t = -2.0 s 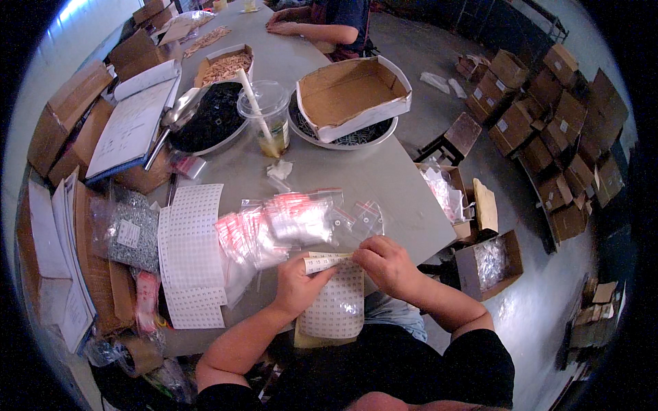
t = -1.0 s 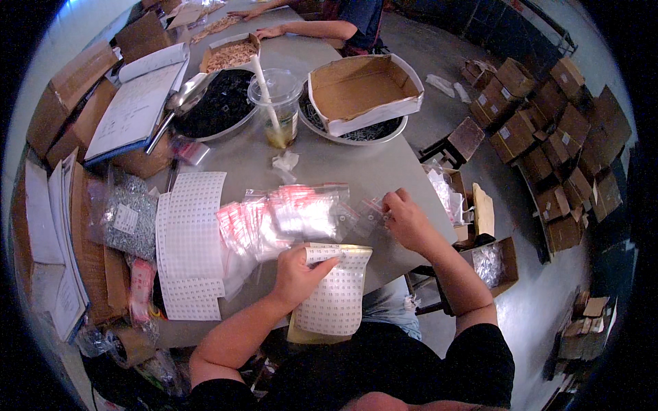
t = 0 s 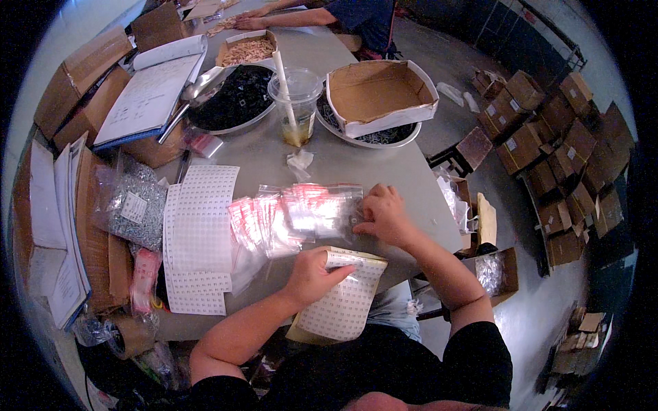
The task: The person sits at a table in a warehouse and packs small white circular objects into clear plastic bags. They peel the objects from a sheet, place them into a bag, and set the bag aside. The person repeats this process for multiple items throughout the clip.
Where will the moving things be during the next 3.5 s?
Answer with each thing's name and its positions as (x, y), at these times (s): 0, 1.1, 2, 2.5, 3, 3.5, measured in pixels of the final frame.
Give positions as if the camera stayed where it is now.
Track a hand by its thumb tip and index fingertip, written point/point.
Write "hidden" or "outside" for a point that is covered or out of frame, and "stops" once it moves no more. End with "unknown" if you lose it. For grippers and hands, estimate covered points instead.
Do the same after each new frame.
small clear zip bag: (360, 214) (362, 102) (357, 101) stops
small clear zip bag: (355, 219) (355, 107) stops
left hand: (352, 268)/(348, 259) (347, 264)/(348, 255) (351, 284)/(358, 272) stops
right hand: (358, 227)/(367, 211) (380, 90)/(385, 82) (360, 267)/(357, 252) (360, 269)/(358, 256) (357, 264)/(357, 254) (356, 263)/(356, 254)

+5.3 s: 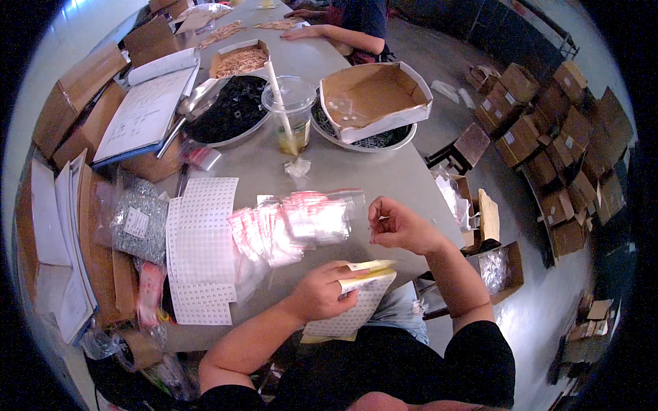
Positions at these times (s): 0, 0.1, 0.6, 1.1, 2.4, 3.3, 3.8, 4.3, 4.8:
white sticker sheet with yellow backing: (352, 306) (351, 306) (375, 290) (356, 305) (355, 305) stops
empty yellow backing sheet: (368, 275) (367, 269) (370, 270) (372, 271) (370, 263) (367, 260) (345, 253) (349, 255) (361, 258)
small clear zip bag: hidden hidden (349, 206) (341, 203) (365, 205) (377, 206) (383, 206) stops
small clear zip bag: hidden hidden hidden hidden (347, 223) (359, 226) (364, 226) stops
left hand: (355, 289)/(359, 277) (354, 289)/(361, 276) (358, 304)/(367, 290) (359, 295)/(365, 282) (357, 285)/(362, 270) (352, 280)/(354, 267) (349, 277)/(352, 265) (350, 275)/(350, 265) (354, 276)/(348, 271)
right hand: (373, 247)/(370, 224) (375, 254)/(370, 230) (371, 247)/(368, 226) (365, 212)/(357, 204) (362, 195)/(363, 191) (369, 217)/(370, 209) (363, 271)/(360, 260) (369, 271)/(368, 266) (389, 206)/(391, 193)

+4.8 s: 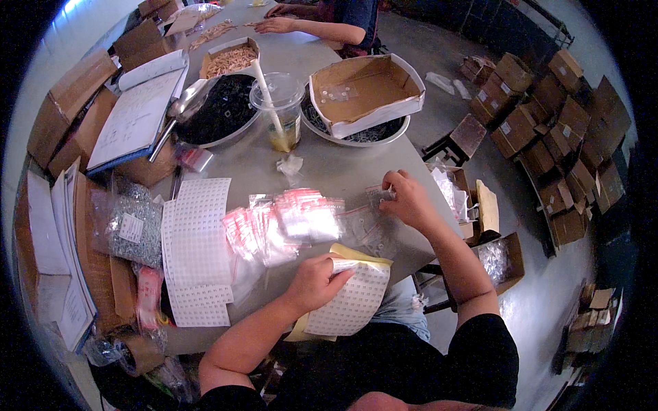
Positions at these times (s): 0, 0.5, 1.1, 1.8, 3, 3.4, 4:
empty yellow backing sheet: (358, 255) (358, 255) (359, 255) (357, 254) (378, 275) (370, 268) (364, 260)
small clear zip bag: (379, 200) (378, 200) (381, 197) (361, 134) (339, 98) stops
small clear zip bag: (360, 222) (360, 222) (366, 219) (356, 139) (337, 104) (337, 104) hidden
left hand: (351, 273)/(345, 268) (351, 274)/(344, 270) (351, 274)/(347, 266) (351, 274)/(348, 265) (355, 293)/(359, 282) (352, 287)/(356, 276) (352, 283)/(353, 270)
right hand: (385, 201)/(387, 187) (378, 220)/(378, 211) (375, 220)/(376, 182) (366, 144)/(370, 138) (356, 281)/(351, 267) (351, 267)/(349, 258) (356, 228)/(357, 221)

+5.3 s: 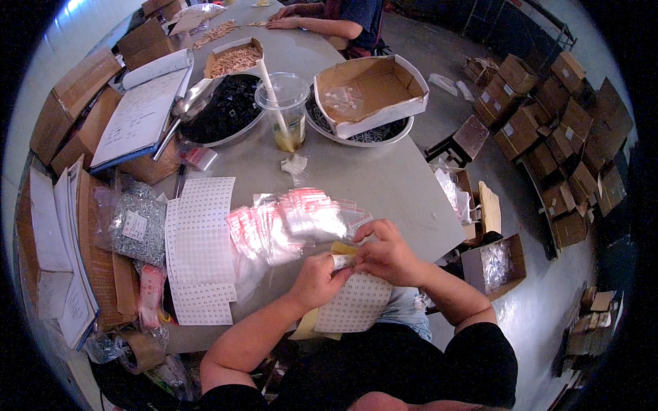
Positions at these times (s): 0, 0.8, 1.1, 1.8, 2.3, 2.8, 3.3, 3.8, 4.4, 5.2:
white sticker sheet with yellow backing: (356, 298) (357, 297) (357, 295) (359, 307) (355, 304) (358, 301) (361, 298) (362, 291) (361, 295) (378, 305)
empty yellow backing sheet: (342, 249) (362, 255) (362, 251) (405, 255) (490, 188) (450, 202) (456, 196) stops
pile of clear zip bags with red strips: (287, 224) (287, 224) (287, 224) (287, 224) (287, 224) (287, 224) (287, 224) (287, 224) (273, 227) (235, 256)
small clear zip bag: (356, 220) (367, 217) (358, 95) (352, 99) stops
left hand: (353, 271)/(351, 262) (354, 278)/(350, 269) (353, 275)/(351, 266) (356, 288)/(360, 278) (348, 283)/(351, 275) (345, 288)/(350, 274) (355, 283)/(350, 280) (359, 272)/(363, 261) (365, 274)/(367, 263) (370, 301)/(372, 293)
right hand: (363, 263)/(364, 254) (377, 231)/(376, 220) (378, 103)/(384, 96) (421, 234)/(416, 229) (505, 194)/(505, 192) (412, 212)/(416, 208) (460, 197)/(462, 190) (354, 216)/(354, 201) (318, 223)/(308, 189) (277, 265)/(260, 225)

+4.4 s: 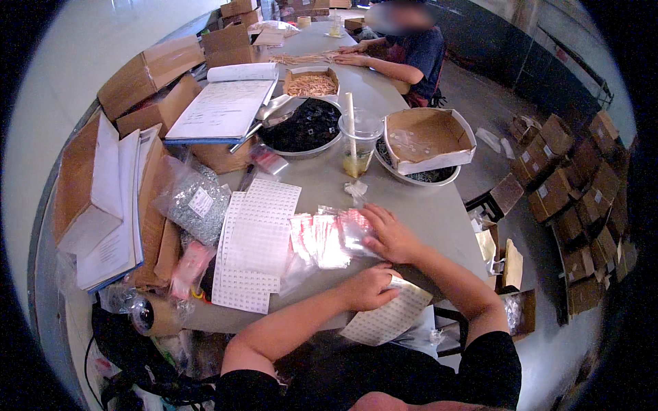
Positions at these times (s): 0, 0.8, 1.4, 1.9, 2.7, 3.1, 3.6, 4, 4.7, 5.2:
white sticker sheet with yellow backing: (389, 312) (401, 325) (385, 327) (386, 325) (385, 322) (397, 320) (397, 320) (392, 318) (403, 332) (390, 319)
white sticker sheet: (261, 228) (261, 228) (261, 228) (261, 228) (261, 228) (261, 228) (256, 231) (251, 232) (441, 211) (404, 238)
pile of clear zip bags with red strips: (329, 236) (289, 253) (303, 257) stops
left hand: (397, 294)/(400, 286) (395, 320)/(398, 314) (397, 313)/(397, 306) (397, 313)/(398, 306) (396, 308)/(389, 303) (401, 306)/(397, 301) (405, 301)/(403, 292) (407, 300)/(403, 291) (404, 318)/(420, 304) (380, 304)/(400, 288)
right hand: (365, 242)/(363, 212) (320, 271)/(314, 233) (358, 213)/(357, 206) (375, 254)/(376, 242) outside (505, 404)/outside (304, 214)/(274, 200) (286, 213)/(259, 205) (456, 272)/(462, 275) (431, 303)/(435, 287)

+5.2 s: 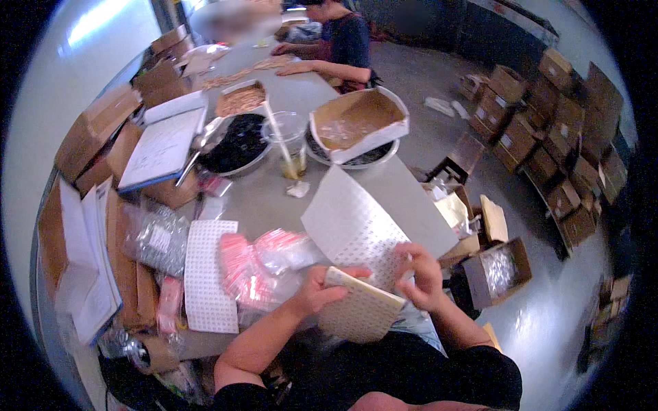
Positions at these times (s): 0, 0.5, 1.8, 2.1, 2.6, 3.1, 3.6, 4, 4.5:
white sticker sheet: (355, 225) (367, 245) (371, 249) (372, 248) (370, 244) (372, 245) stops
left hand: (344, 295)/(361, 275) (334, 287)/(350, 269) (349, 297)/(362, 281) (349, 299)/(363, 284) stops
right hand: (397, 282)/(397, 265) (418, 257)/(408, 250) (400, 252)/(398, 254) (399, 249)/(397, 251) (399, 248)/(397, 251) (405, 251)/(402, 233) (395, 269)/(392, 237) stops

